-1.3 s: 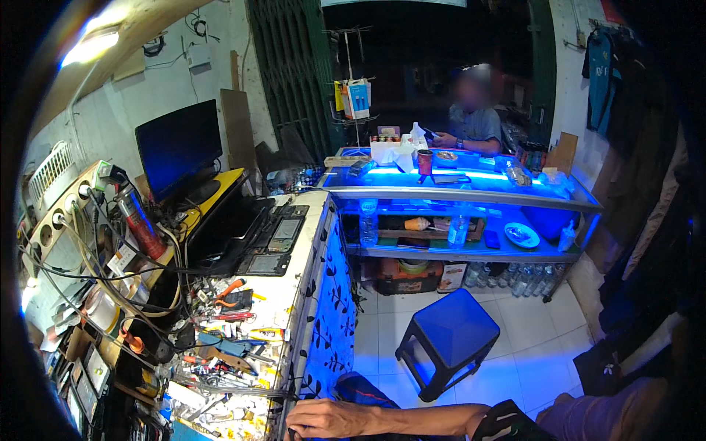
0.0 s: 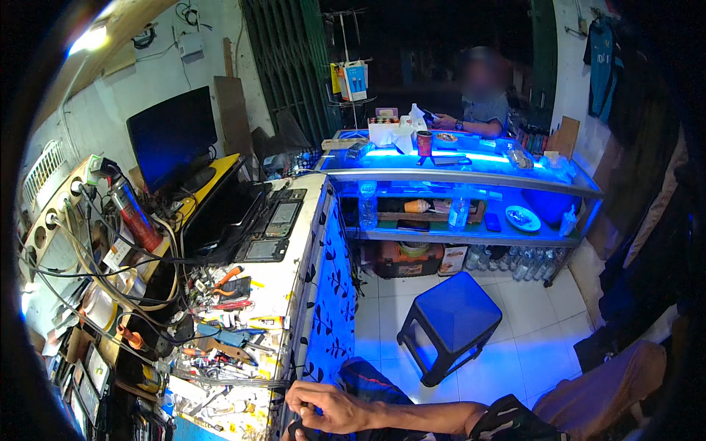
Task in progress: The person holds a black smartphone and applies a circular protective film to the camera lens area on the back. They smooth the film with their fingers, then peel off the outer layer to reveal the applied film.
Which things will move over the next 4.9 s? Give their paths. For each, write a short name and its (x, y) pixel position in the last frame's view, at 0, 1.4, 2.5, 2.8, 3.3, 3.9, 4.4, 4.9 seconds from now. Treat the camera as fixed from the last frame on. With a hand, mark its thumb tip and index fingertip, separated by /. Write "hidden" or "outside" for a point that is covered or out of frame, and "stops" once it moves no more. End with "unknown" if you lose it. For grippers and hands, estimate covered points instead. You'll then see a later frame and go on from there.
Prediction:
black smartphone back cover: (300, 430) hidden hidden hidden hidden (348, 425) (338, 439) outside
left hand: (299, 432)/(291, 425) (308, 436)/(300, 431) outside/(303, 436) outside/(306, 438) outside/(302, 440) outside outside (302, 434)/(302, 433)
right hand: (294, 414)/(303, 408) (312, 428)/(306, 418) (317, 438)/(311, 431) outside/(313, 435) (315, 428)/(320, 424) outside/(328, 428) (318, 436)/(321, 432) (314, 425)/(311, 420)

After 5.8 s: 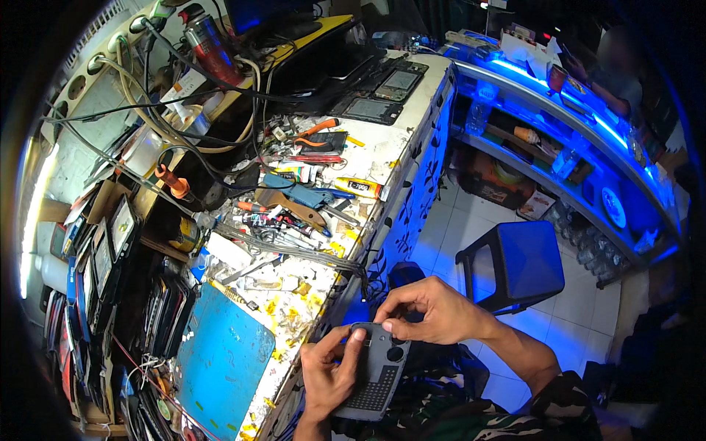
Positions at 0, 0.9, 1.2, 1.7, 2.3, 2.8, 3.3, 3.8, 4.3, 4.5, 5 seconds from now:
black smartphone back cover: (373, 373) (389, 395) (390, 388) (389, 381) (373, 341) (390, 320) (372, 367) (364, 358) (359, 365) (359, 368) (354, 370)
left hand: (359, 331)/(360, 329) (387, 362)/(376, 367) (386, 362)/(375, 370) (373, 363)/(362, 376) (364, 322)/(357, 338) (357, 331)/(352, 330) (346, 324)/(347, 330) (335, 326)/(344, 328) (331, 340)/(331, 334) (341, 341)/(336, 330) (336, 343)/(331, 329)
right hand: (378, 329)/(380, 327) (380, 353)/(377, 345) (381, 355)/(377, 348) (363, 356)/(363, 351) (454, 310)/(443, 293) (379, 325)/(377, 315) (372, 310)/(376, 305) (377, 304)/(379, 295) (383, 299)/(386, 282) (361, 334)/(361, 320) (348, 330)/(359, 317)

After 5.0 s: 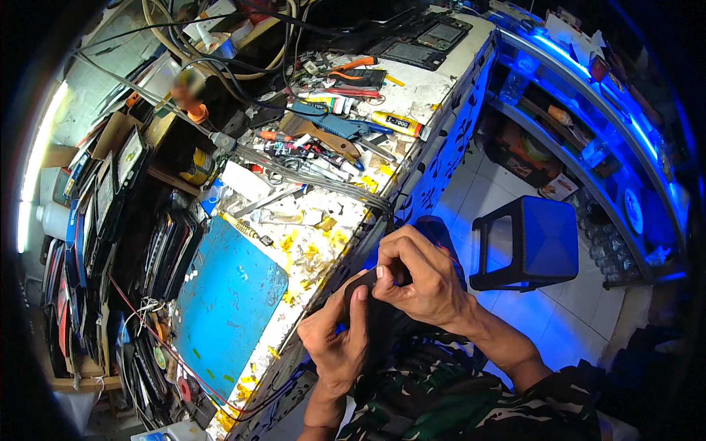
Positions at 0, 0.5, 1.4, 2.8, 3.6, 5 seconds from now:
black smartphone back cover: (375, 322) (370, 322) (356, 325) (366, 314) (364, 322) (360, 325)
left hand: (358, 289)/(355, 272) (343, 289)/(346, 288) (320, 292)/(325, 291) (348, 303)/(346, 293) (337, 303)/(330, 291) (335, 298)/(334, 290)
right hand: (374, 275)/(388, 261) (402, 257)/(411, 258) (441, 239)/(451, 238) (378, 267)/(380, 262) (377, 262)/(370, 262) (390, 275)/(383, 266)

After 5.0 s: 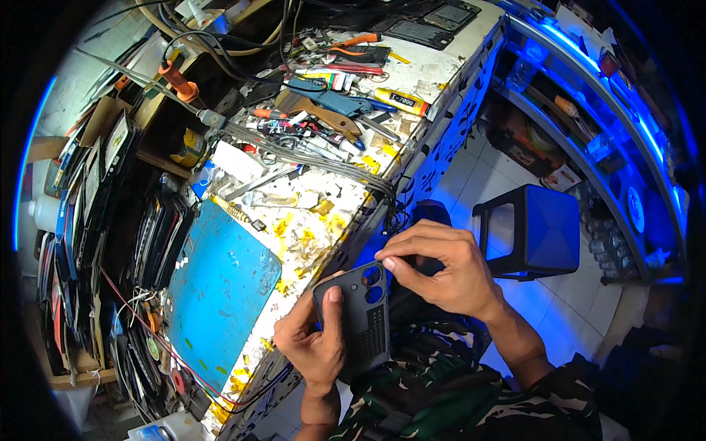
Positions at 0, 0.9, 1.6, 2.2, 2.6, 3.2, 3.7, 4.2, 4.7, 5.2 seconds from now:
black smartphone back cover: (359, 318) (356, 316) (354, 318) (336, 302) (335, 321) (337, 322) (316, 330) (306, 318) stops
left hand: (331, 288)/(330, 278) (331, 298)/(327, 286) (330, 298)/(324, 285) (332, 305)/(318, 293) (298, 296)/(296, 283) (292, 281)/(312, 270) (255, 292)/(278, 273) (294, 297)/(285, 280) (298, 302)/(293, 291) (305, 303)/(299, 291)
right hand: (391, 264)/(384, 254) (380, 268)/(377, 263) (375, 262)/(365, 262) (348, 255)/(347, 248) (350, 256)/(351, 246) (369, 248)/(366, 243) (334, 179)/(335, 177) (327, 285)/(323, 277) (312, 284)/(320, 285) (311, 285)/(319, 286)

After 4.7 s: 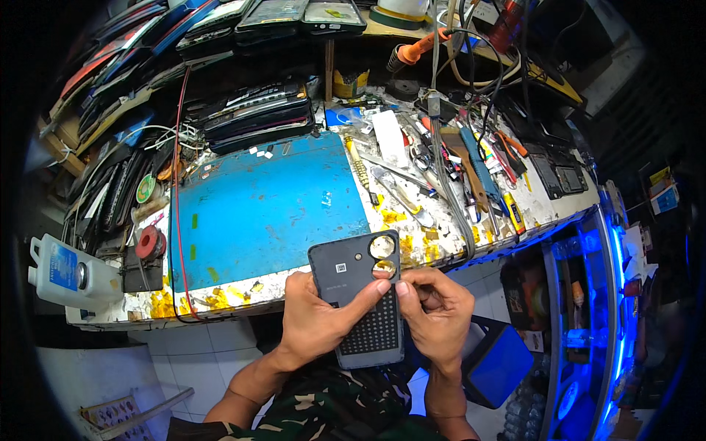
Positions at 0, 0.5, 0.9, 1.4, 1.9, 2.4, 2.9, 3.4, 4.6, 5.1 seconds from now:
black smartphone back cover: (361, 299) (364, 302) (366, 303) (358, 300) (349, 300) (343, 297) (349, 299) (347, 300) (322, 297) (328, 303)
left hand: (383, 284)/(378, 271) (384, 288)/(380, 275) (385, 288)/(381, 275) (380, 288)/(376, 272) (369, 296)/(361, 273) (366, 293)/(357, 273) (370, 297)/(367, 279) (370, 299)/(362, 282) (344, 286)/(336, 267) (352, 294)/(346, 279)
right hand: (400, 279)/(396, 283) (399, 279)/(395, 283) (399, 278)/(396, 279) (398, 283)/(404, 271) (387, 284)/(395, 278) (384, 281)/(388, 276) (390, 284)/(388, 278) (384, 289)/(386, 280) (359, 278)/(361, 271) (366, 280)/(369, 282)

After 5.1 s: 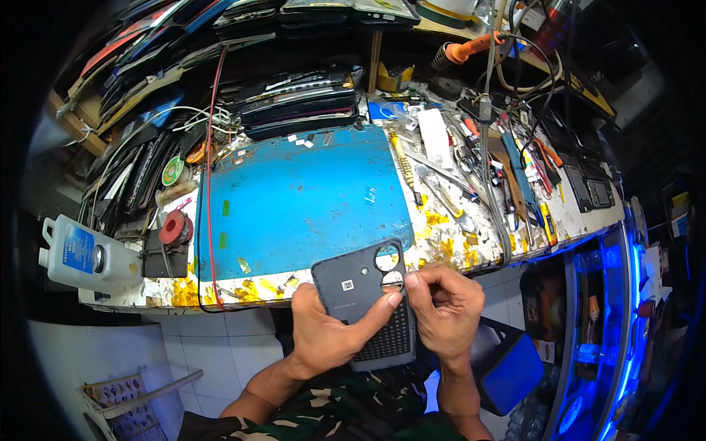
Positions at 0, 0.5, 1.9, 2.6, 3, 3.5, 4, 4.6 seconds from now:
black smartphone back cover: (367, 303) (364, 306) (396, 323) (398, 336) (394, 343) (392, 319) (391, 311) (387, 309)
left hand: (394, 296)/(389, 280) (386, 291)/(383, 280) (401, 294)/(411, 287) (401, 307)/(410, 303) (396, 304)/(409, 300) (399, 306)/(402, 292) (399, 307)/(399, 296) (391, 303)/(397, 282)
right hand: (407, 282)/(409, 284) (405, 292)/(406, 293) (450, 273)/(440, 273) (432, 289)/(415, 293) (432, 305)/(422, 291) (421, 299)/(429, 284) (407, 293)/(425, 287) (410, 296)/(427, 287)

